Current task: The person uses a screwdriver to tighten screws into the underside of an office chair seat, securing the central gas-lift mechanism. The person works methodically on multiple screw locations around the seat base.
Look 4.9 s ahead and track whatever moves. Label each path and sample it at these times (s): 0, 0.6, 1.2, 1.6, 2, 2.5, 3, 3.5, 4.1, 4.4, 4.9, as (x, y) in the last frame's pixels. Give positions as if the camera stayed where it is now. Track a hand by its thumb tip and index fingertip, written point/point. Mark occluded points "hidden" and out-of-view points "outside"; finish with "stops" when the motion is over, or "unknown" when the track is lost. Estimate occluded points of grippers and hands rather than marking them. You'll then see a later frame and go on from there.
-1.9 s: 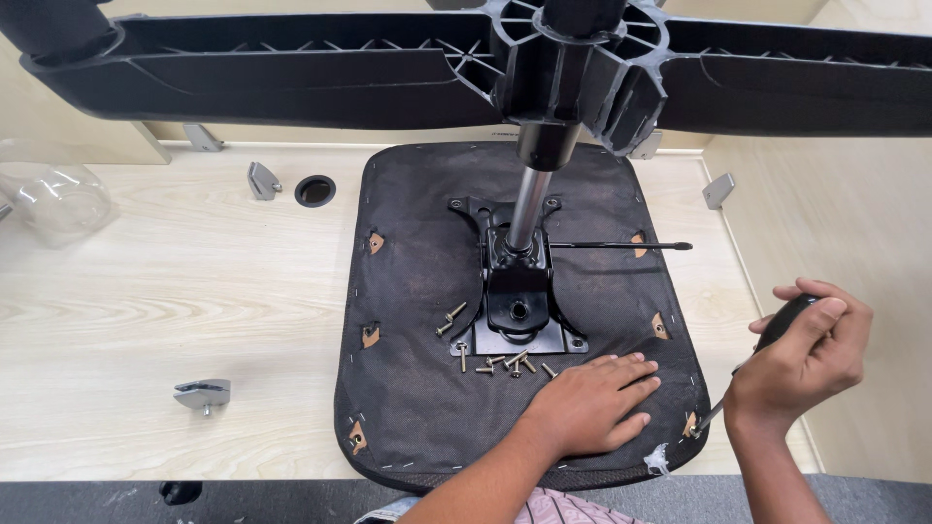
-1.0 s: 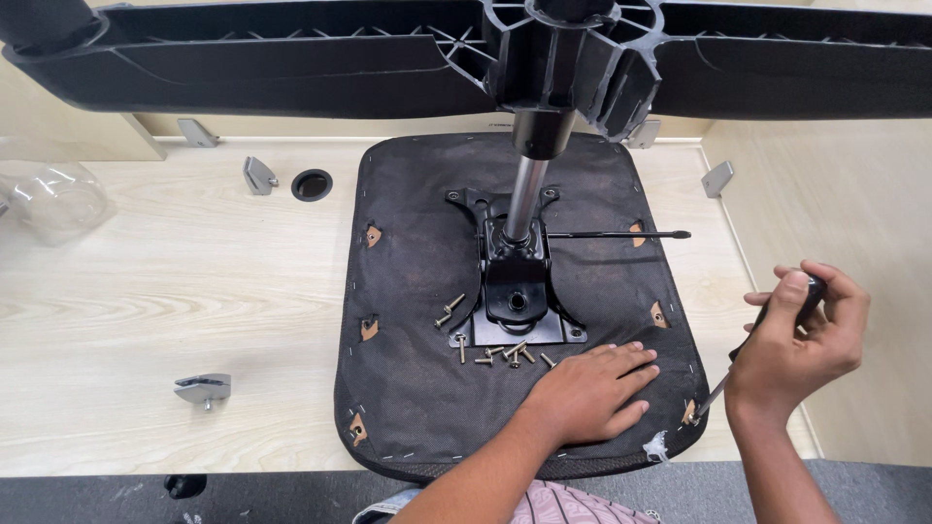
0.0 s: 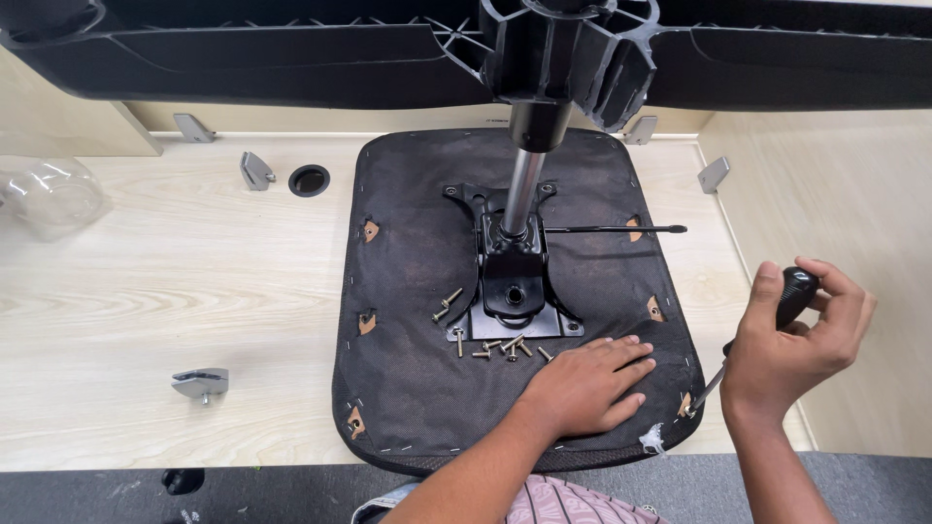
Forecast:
right hand: (780, 274)/(797, 274) (811, 288)/(812, 263) (818, 282)/(812, 265) (816, 290)/(823, 268) (788, 276)/(817, 277) (797, 285)/(813, 285) (797, 282)/(809, 276) (793, 281)/(810, 274) (811, 278)/(818, 272) (805, 287)/(807, 271) (805, 284)/(808, 276)

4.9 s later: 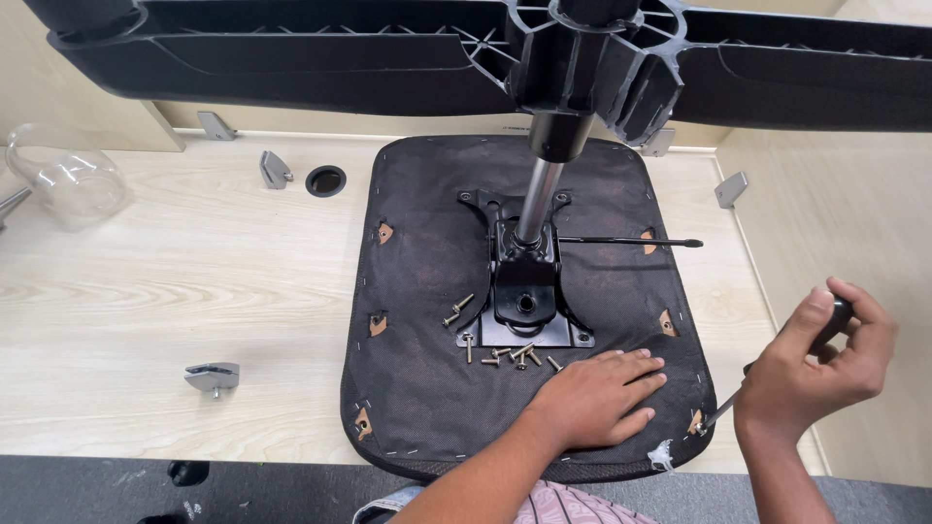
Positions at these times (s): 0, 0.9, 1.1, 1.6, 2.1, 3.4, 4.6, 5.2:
left hand: (649, 413)/(660, 378) (650, 413)/(660, 377) (649, 413)/(660, 377) (648, 413)/(659, 376) (648, 412)/(657, 375) (628, 400)/(661, 376) (644, 398)/(646, 350) (642, 397)/(645, 350)
right hand: (822, 301)/(825, 292) (809, 300)/(839, 305) (813, 300)/(835, 292) (806, 294)/(826, 281) (803, 294)/(822, 287) (820, 311)/(828, 296) (803, 299)/(827, 289) (795, 297)/(813, 283)

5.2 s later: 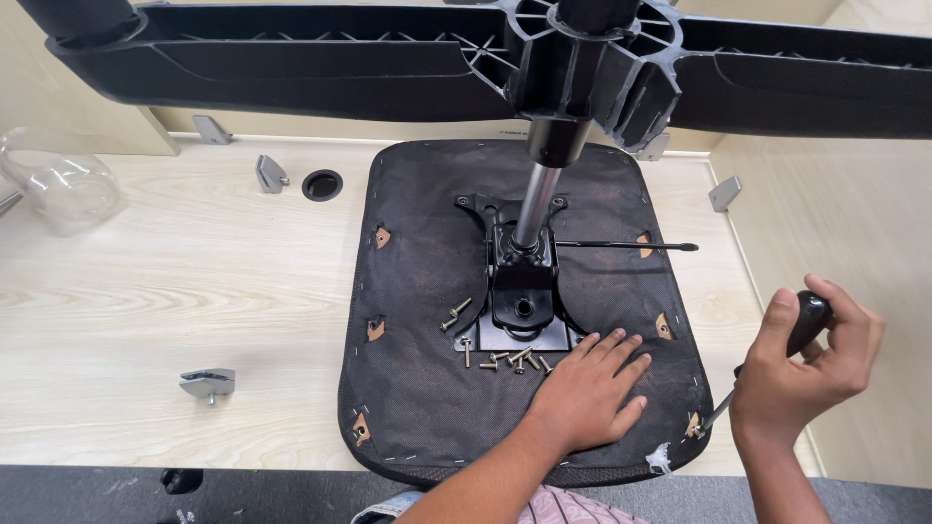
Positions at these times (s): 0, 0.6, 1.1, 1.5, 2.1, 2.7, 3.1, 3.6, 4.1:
black-handled screwdriver: (760, 360) (764, 356) (763, 357) (763, 357) (768, 359) (773, 353) (763, 340) (731, 356) (738, 354)
left hand: (640, 401)/(643, 354) (641, 401)/(644, 354) (640, 401)/(643, 353) (641, 401)/(643, 354) (641, 399)/(642, 353) (639, 402)/(642, 354) (643, 416)/(680, 400) (683, 444)/(698, 426) (698, 437)/(695, 421)
right hand: (793, 303)/(810, 288) (819, 306)/(834, 281) (822, 310)/(833, 283) (810, 302)/(818, 286) (817, 305)/(834, 289) (856, 294)/(856, 277) (832, 262)/(819, 247) (763, 269)/(743, 264) (776, 263)/(758, 260)

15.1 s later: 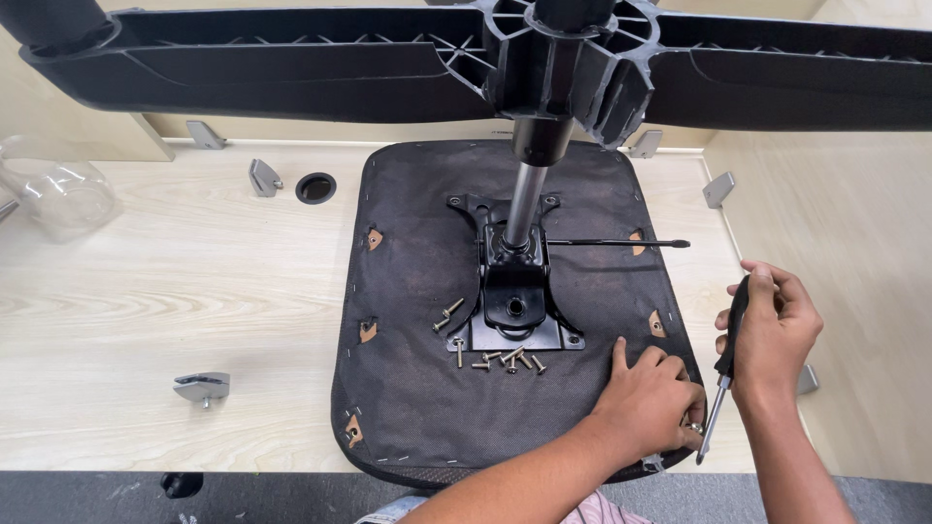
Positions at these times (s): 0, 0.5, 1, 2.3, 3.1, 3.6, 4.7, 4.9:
left hand: (698, 450)/(687, 424) (689, 442)/(689, 424) (697, 446)/(698, 429) (696, 453)/(701, 426) (699, 450)/(706, 426) (700, 449)/(703, 428) (698, 449)/(700, 430) (707, 454)/(695, 423)

